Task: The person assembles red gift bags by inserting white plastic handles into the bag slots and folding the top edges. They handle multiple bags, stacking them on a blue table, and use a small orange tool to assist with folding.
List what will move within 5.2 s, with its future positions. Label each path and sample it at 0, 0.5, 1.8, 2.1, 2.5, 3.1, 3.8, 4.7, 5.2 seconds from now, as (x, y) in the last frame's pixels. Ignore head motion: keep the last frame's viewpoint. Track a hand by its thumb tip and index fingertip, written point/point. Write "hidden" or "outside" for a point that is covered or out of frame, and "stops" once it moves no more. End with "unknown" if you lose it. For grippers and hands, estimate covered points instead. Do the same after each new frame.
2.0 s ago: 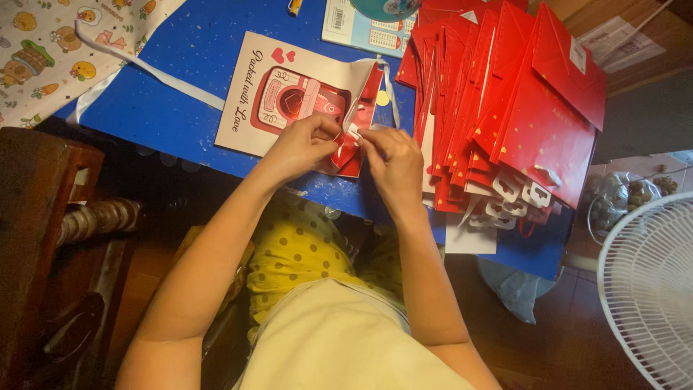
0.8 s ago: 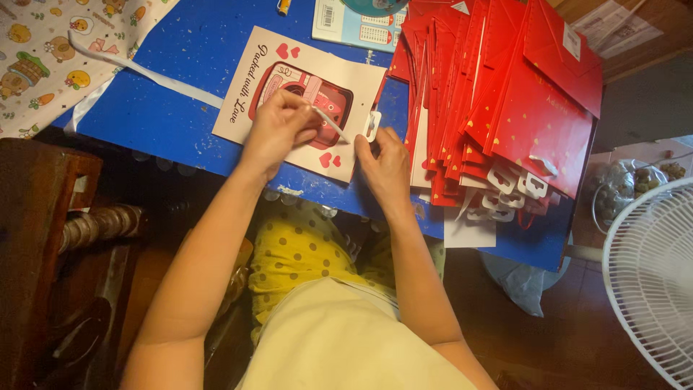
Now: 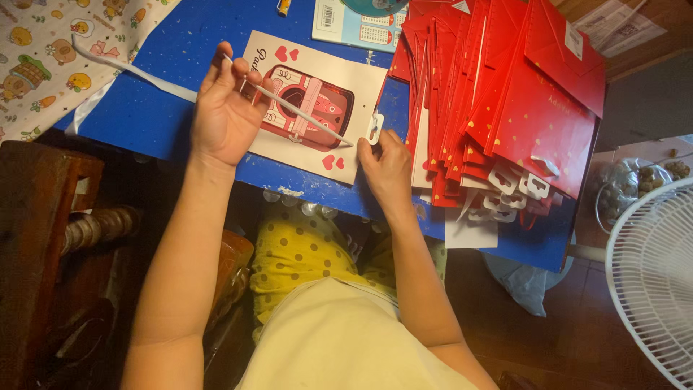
white and red "Packed with Love" gift bag: (304, 106) (306, 106) (285, 104) stops
white ribbon handle: (292, 108) (295, 119) (321, 152) (321, 155) (339, 118) (339, 125) (341, 125) (325, 132) (331, 136)
left hand: (224, 60)/(226, 47) (233, 70)/(236, 57) (341, 118)/(341, 112) (345, 113)/(341, 111) (334, 92)/(339, 112) (339, 117)/(339, 108) (345, 131)/(339, 119) (333, 113)/(338, 117) (337, 114)/(340, 116)
right hand: (363, 141)/(366, 138) (362, 141)/(376, 113) (360, 126)/(354, 113) (353, 120)/(349, 118) (394, 121)/(392, 118) (406, 123)/(403, 119) (404, 125)/(400, 121) (340, 155)/(342, 143) (333, 177)/(336, 172)

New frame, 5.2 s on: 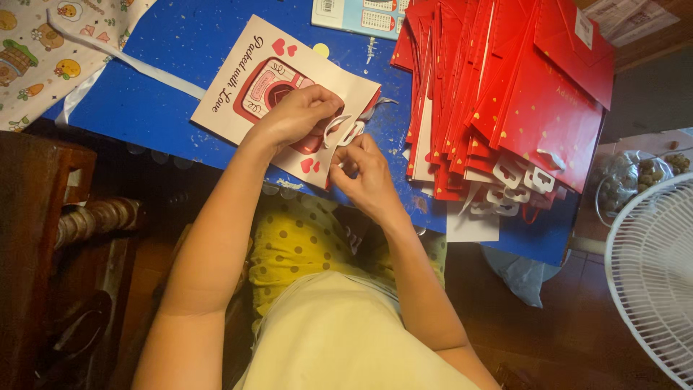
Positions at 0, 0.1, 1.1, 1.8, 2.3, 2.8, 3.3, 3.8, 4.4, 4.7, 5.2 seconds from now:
white and red "Packed with Love" gift bag: (281, 97) (282, 96) (283, 90) (345, 54) (362, 104) (380, 106) (563, 85) (524, 88) (519, 77) (521, 80) (386, 85)
white ribbon handle: (331, 127) (335, 127) hidden hidden (394, 84) (509, 127) (589, 157) (526, 153) (507, 156) (502, 154) hidden
bunch of small red and white gift bags: (544, 95) (544, 95) (544, 95) (544, 95) (544, 95) (544, 95) (544, 95) (544, 95) (497, 101) (502, 99) (405, 46)
left hand: (338, 104)/(340, 106) (337, 104)/(339, 108) (342, 120)/(350, 102) (342, 97)/(369, 60) (322, 91)/(360, 62) (374, 127)/(378, 117) (486, 151)/(526, 118) (477, 134)/(497, 114) (465, 201)/(513, 135) (448, 193)/(504, 130) (447, 203)/(412, 132)
right hand: (333, 169)/(336, 164) (334, 174)/(338, 168) (348, 120)/(351, 111) (360, 102)/(368, 81) (381, 144)/(397, 98) (375, 126)/(385, 97) (586, 167)/(611, 143) (557, 172)/(596, 153) (563, 154)/(550, 150) (547, 154)/(554, 138) (455, 140)/(464, 105)

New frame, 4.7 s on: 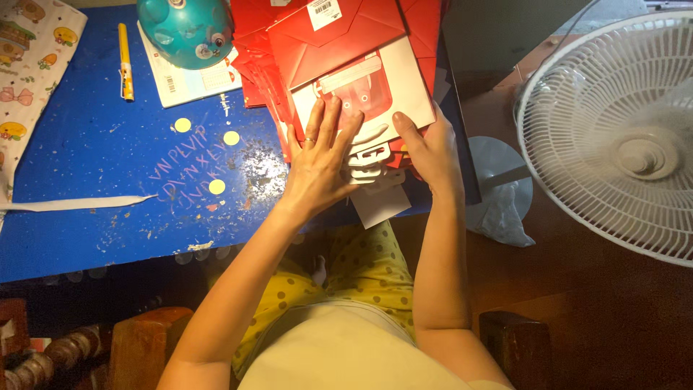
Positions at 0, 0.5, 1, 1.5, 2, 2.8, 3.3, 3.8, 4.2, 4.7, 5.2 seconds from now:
white and red "Packed with Love" gift bag: (346, 71) (218, 132) (151, 166) (123, 154) (131, 145) (132, 153) (151, 159) (185, 155) (184, 161) (172, 159) (181, 158)
white ribbon handle: (370, 134) hidden hidden hidden hidden hidden hidden (241, 131) (237, 129) (229, 127) (234, 129)
bunch of small red and white gift bags: (342, 92) (213, 96) (124, 140) (133, 125) (135, 122) (130, 132) (153, 150) (185, 162) (183, 168) (171, 168) (182, 167)
left hand: (353, 187)/(357, 116) (349, 197)/(271, 155) (276, 158)/(196, 139) (234, 138)/(202, 70) (209, 117)/(217, 95) (213, 129)/(212, 114) (222, 147)/(200, 97) (239, 210)/(229, 149) (248, 210)/(232, 154) (279, 176)/(260, 140) (336, 145)/(332, 138)
right hand: (400, 117)/(404, 101) (300, 145)/(295, 115) (216, 126)/(188, 101) (244, 135)/(281, 51) (253, 151)/(281, 86) (241, 152)/(243, 116) (254, 120)/(252, 114) (248, 126)/(244, 117) (248, 126)/(246, 109) (306, 145)/(308, 113) (394, 140)/(399, 120)

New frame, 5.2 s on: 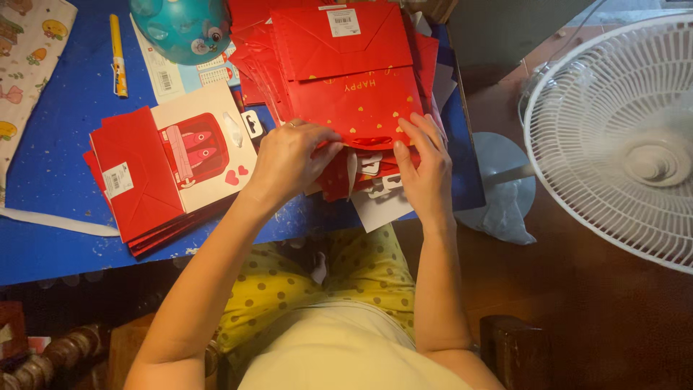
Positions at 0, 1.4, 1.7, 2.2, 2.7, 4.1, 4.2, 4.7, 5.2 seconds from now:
bunch of red gift bags with gold hearts: (352, 78) (366, 76) (362, 76) (357, 77) (346, 73) (138, 152) (123, 156) (114, 153) (105, 154)
left hand: (338, 146)/(333, 138) (340, 153)/(345, 135) (334, 144)/(337, 129) (346, 158)/(348, 128) (348, 177)/(343, 139) (187, 151)/(146, 94) (188, 149)/(150, 94) (174, 142)/(153, 100) (178, 138)/(164, 81)
right hand: (398, 142)/(403, 121) (370, 137)/(380, 132) (396, 143)/(395, 138) (427, 124)/(427, 117) (408, 106)/(413, 84) (237, 132)/(297, 59) (220, 168)/(246, 91) (219, 172)/(232, 99) (213, 159)/(225, 90)

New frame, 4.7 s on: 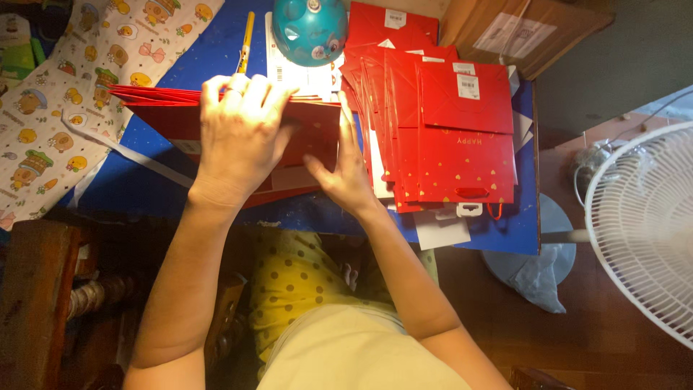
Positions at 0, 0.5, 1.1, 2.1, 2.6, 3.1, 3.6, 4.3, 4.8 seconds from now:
bunch of red gift bags with gold hearts: (233, 121) (226, 120) (220, 106) (258, 150) stops
bunch of red gift bags with gold hearts: (463, 133) (463, 133) (463, 133) (467, 134) (450, 131) (447, 129) (353, 148) (222, 128) (225, 127)
left hand: (291, 124)/(293, 85) (296, 121)/(307, 72) (312, 97)/(345, 60) (417, 187)/(407, 132) (424, 197)/(393, 146) (429, 202)/(391, 155) (430, 214)/(415, 192) (284, 119)/(277, 58) (289, 133)/(290, 63)
right hand: (308, 161)/(342, 101) (306, 148)/(340, 92) (327, 102)/(325, 88) (501, 171)/(517, 158) (477, 160)/(484, 155) (475, 162)/(484, 151) (456, 181)/(450, 162) (334, 113)/(358, 36) (308, 151)/(355, 82)

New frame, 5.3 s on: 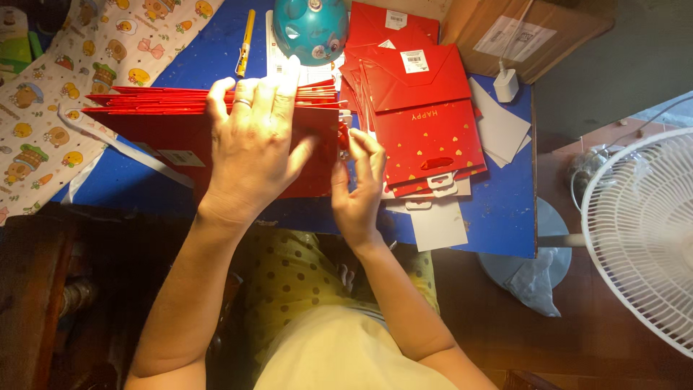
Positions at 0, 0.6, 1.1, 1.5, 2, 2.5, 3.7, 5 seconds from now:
left hand: (314, 140)/(293, 66) (322, 158)/(296, 82) (314, 172)/(292, 88) (308, 157)/(290, 85) (285, 153)/(296, 90) (289, 132)/(304, 89) (300, 149)/(336, 126) (292, 155)/(318, 142)
right hand: (339, 162)/(347, 133) (331, 160)/(328, 152) (310, 166)/(308, 164) (298, 167)/(295, 146) (320, 175)/(306, 169) (326, 167)/(327, 158) (337, 173)/(334, 158) (304, 137)/(294, 147)

